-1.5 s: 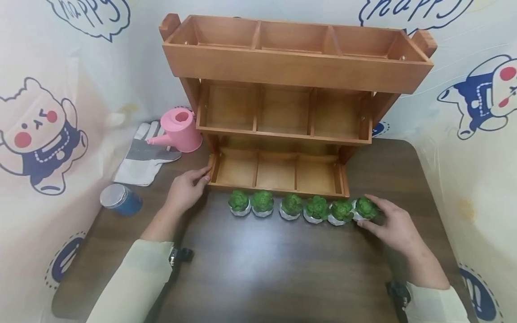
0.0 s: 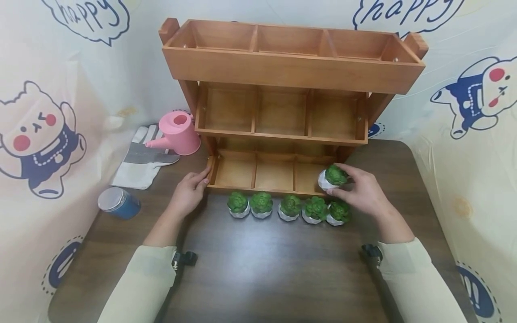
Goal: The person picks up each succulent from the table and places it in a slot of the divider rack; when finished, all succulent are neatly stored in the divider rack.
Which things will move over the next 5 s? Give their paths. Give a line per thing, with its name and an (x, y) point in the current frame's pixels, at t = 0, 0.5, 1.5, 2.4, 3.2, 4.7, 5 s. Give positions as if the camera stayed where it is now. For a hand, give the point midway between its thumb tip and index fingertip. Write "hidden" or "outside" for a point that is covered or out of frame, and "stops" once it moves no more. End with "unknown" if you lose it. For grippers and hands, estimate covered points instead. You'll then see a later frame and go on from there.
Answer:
green succulent in white pot: (333, 178) (316, 176) (309, 181) stops
right hand: (325, 178) (309, 177) (301, 181) (319, 189) (330, 208) (336, 206) (335, 202)

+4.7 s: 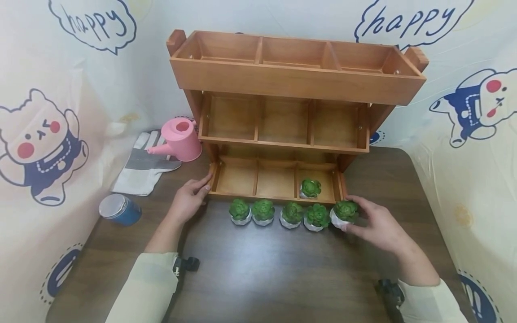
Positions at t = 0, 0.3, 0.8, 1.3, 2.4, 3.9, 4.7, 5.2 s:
green succulent in white pot: (344, 214) (343, 210) (336, 205) (321, 197) (288, 186) (267, 184) stops
right hand: (338, 213) (337, 209) (329, 203) (314, 196) (280, 184) (261, 183) (267, 183) (272, 184)

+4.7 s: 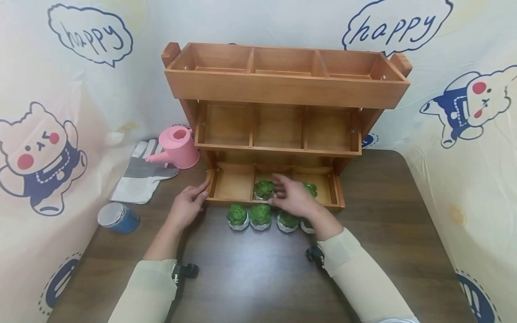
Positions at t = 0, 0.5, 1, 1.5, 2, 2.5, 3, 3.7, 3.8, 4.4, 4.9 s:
green succulent in white pot: (307, 226) (307, 226) (307, 226) (307, 226) (307, 226) (307, 226) (311, 221) (315, 220) (316, 219) (310, 210) (300, 205)
right hand: (263, 187) (268, 188) (278, 191) (291, 197) (305, 207) (311, 216) (306, 221) (308, 219) (309, 217) (305, 210) (294, 205)

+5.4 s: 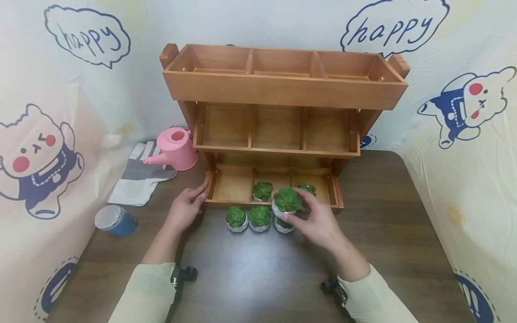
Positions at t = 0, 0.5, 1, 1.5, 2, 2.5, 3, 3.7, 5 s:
green succulent in white pot: (287, 203) (270, 200) (255, 200) (243, 199) (232, 194) (228, 189) (224, 187) (219, 186) (221, 191)
right hand: (280, 203) (265, 202) (248, 201) (237, 198) (226, 193) (222, 189) (218, 187) (212, 187) (220, 187)

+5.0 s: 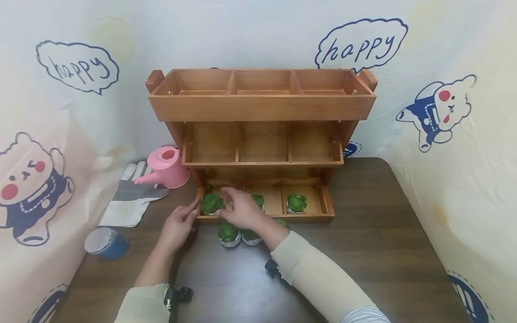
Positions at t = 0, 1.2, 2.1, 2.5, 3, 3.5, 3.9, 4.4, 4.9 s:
green succulent in white pot: (281, 224) (281, 224) (281, 224) (281, 224) (281, 224) (281, 235) stops
right hand: (211, 201) (250, 209) (273, 223) (276, 228) (272, 233) (268, 233) (267, 236) (268, 235) (271, 232)

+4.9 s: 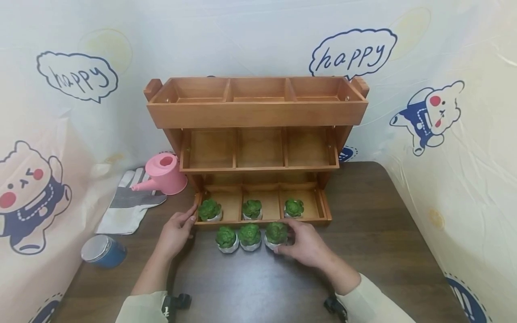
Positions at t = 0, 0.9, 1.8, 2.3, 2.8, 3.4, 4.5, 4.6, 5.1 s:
green succulent in white pot: (276, 236) (282, 227) (282, 209) (286, 197) (293, 178) (299, 158) (300, 154) stops
right hand: (269, 237) (275, 228) (277, 212) (280, 199) (287, 181) (293, 162) (294, 154) (294, 156) (298, 154)

